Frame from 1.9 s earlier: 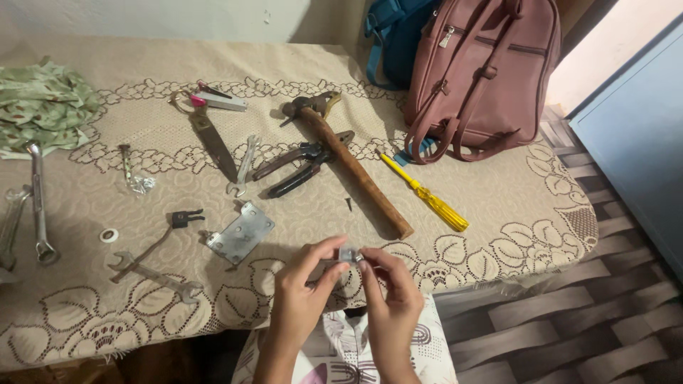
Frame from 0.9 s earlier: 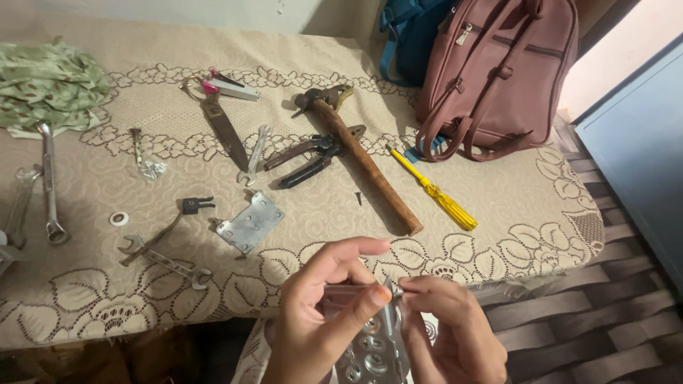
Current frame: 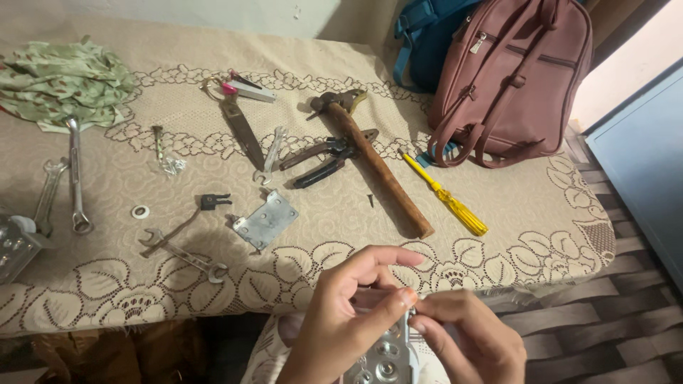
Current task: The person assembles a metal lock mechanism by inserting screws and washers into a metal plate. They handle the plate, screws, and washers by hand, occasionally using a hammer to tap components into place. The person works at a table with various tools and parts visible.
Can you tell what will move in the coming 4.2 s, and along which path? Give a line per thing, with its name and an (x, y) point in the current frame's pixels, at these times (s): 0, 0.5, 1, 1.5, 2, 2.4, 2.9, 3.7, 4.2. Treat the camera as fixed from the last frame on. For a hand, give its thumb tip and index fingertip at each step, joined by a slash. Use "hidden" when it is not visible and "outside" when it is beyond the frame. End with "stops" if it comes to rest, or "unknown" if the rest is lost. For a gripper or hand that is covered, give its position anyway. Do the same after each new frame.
metal lock plate with white roller: (384, 350) (390, 353) (391, 358) (384, 353) (385, 351) (379, 347) (367, 338) (298, 310) (293, 304)
small silver screw: (412, 311) (420, 318) (422, 338) (410, 323) (409, 321) hidden hidden hidden hidden
left hand: (411, 296)/(416, 262) (421, 304)/(426, 262) (418, 317)/(426, 289) (407, 299)/(408, 251) (407, 297)/(407, 240) (395, 290)/(392, 232) (373, 269)/(367, 228) (301, 275)/(306, 247) (295, 263)/(291, 242)
right hand: (417, 327)/(422, 312) (425, 327)/(430, 311) (429, 336)/(432, 338) (417, 336)/(423, 319) (415, 341)/(426, 308) (418, 338)/(410, 308) (399, 338)/(395, 302) (318, 322)/(320, 305) (314, 294)/(320, 281)

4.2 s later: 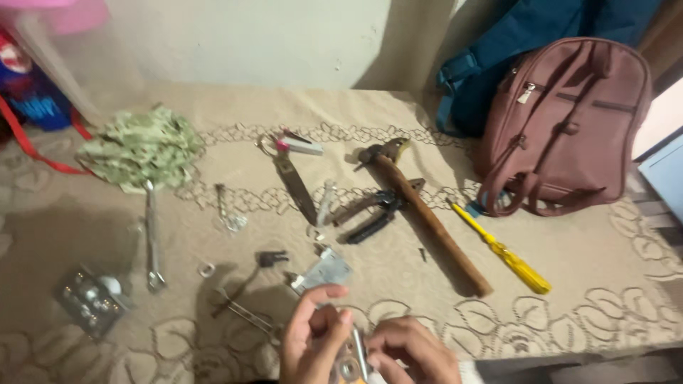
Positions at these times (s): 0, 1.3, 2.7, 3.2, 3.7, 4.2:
metal lock plate with white roller: (350, 361) outside outside outside outside outside
left hand: (351, 317)/(345, 294) (402, 304)/(399, 297) (401, 305)/(398, 299) (402, 308)/(399, 299) (408, 310)/(405, 298) (413, 311)/(409, 298)
right hand: (372, 352)/(378, 338) (440, 358)/(435, 341) (433, 345)/(431, 336) (435, 351)/(430, 334) (447, 366)/(450, 352) (451, 369)/(446, 352)

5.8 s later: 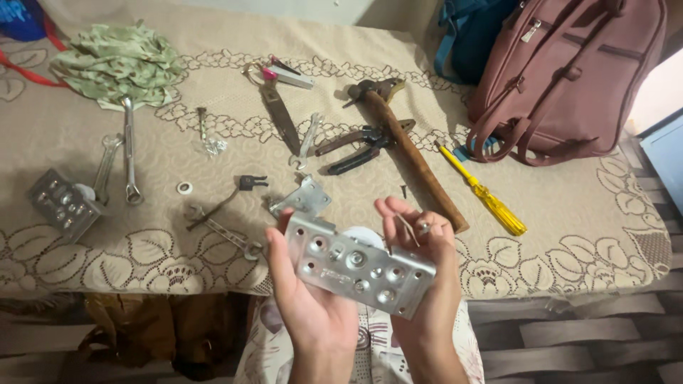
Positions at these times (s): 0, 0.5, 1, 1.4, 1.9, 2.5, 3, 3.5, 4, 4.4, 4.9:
metal lock plate with white roller: (359, 268) (362, 248) (342, 239) (347, 241) (348, 247) (341, 250) (360, 257) (358, 258) (356, 258) (354, 260) (369, 268)
small silver screw: (423, 227) (428, 193) (443, 217) (452, 244) (426, 239) (402, 244) hidden hidden hidden hidden hidden
left hand: (272, 237)/(292, 213) (305, 223)/(332, 188) (239, 236)/(321, 180) (232, 237)/(337, 192) (226, 257)/(336, 199) (235, 262)/(327, 204) (306, 246)/(354, 226) (318, 246)/(351, 234) (315, 243)/(346, 231) (313, 246)/(344, 235) (323, 258)/(357, 245)
right hand: (437, 225)/(417, 223) (444, 192)/(435, 191) (457, 215)/(448, 219) (465, 232)/(455, 234) (436, 247)/(429, 238) (413, 261)/(415, 243) (404, 264)/(405, 257) (396, 263)/(401, 261) (393, 266)/(399, 264) (391, 267)/(396, 266) (408, 266)/(412, 264)

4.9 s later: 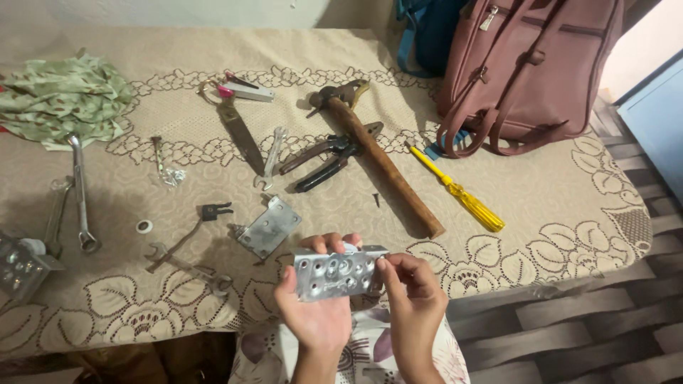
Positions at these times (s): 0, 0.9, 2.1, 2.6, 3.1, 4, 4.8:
metal lock plate with white roller: (338, 273) (311, 321) (277, 323) (296, 287) (297, 282) (284, 287) (297, 295)
left hand: (288, 269)/(324, 251) outside/(297, 311) (177, 337)/(250, 291) (243, 258)/(279, 262) (243, 265)/(279, 259) (213, 283)/(260, 260) (232, 309)/(279, 266)
right hand: (383, 265)/(387, 262) (373, 268)/(382, 258) (346, 297)/(355, 267) (364, 309)/(346, 281) (343, 286)/(345, 271) (346, 276)/(344, 263) (357, 273)/(364, 266)

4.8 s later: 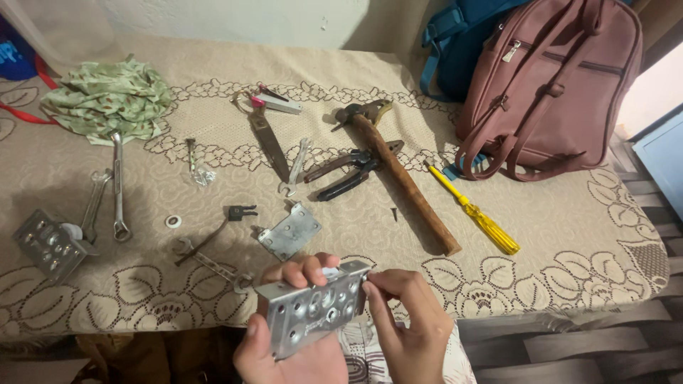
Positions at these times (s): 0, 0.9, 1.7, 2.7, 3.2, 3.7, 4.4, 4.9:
metal lock plate with white roller: (314, 305) (354, 327) (315, 301) (317, 300) (310, 303) (315, 300) (325, 302) (304, 302)
small silver screw: hidden hidden hidden (375, 280) hidden hidden hidden (354, 298)
left hand: (253, 316)/(296, 276) (356, 341)/(359, 334) (244, 288)/(296, 271) (239, 288)/(289, 271) (234, 295)/(285, 276) (242, 282)/(291, 267) (312, 358)/(329, 297) (239, 277)/(288, 270)
right hand: (370, 286)/(378, 280) (379, 292)/(380, 284) (374, 290)/(380, 279) (374, 289)/(377, 261) (370, 288)/(376, 273) (374, 299)/(378, 284) (349, 274)/(344, 273) (359, 310)/(362, 291)

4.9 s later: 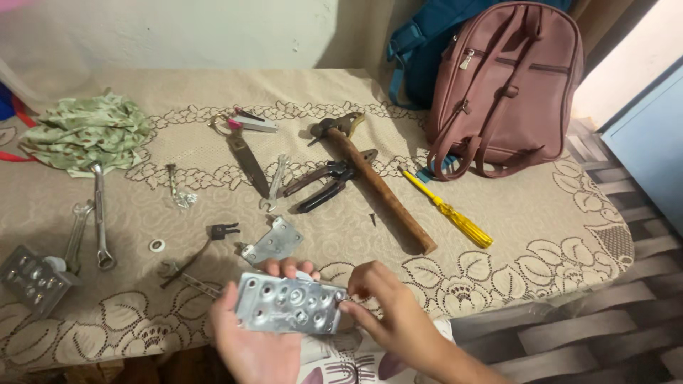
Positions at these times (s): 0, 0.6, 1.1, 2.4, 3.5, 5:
metal lock plate with white roller: (291, 303) (273, 307) (284, 309) (275, 295) (328, 274) (340, 258)
left hand: (229, 284)/(275, 274) (191, 302)/(249, 279) (218, 304)/(267, 284) (207, 283)/(250, 271) (297, 265)/(311, 261) (339, 263)/(312, 243)
right hand: (345, 308)/(347, 291) (329, 295)/(320, 272) (338, 290)/(327, 276) (334, 281)/(321, 270) (369, 253)/(361, 244) unknown

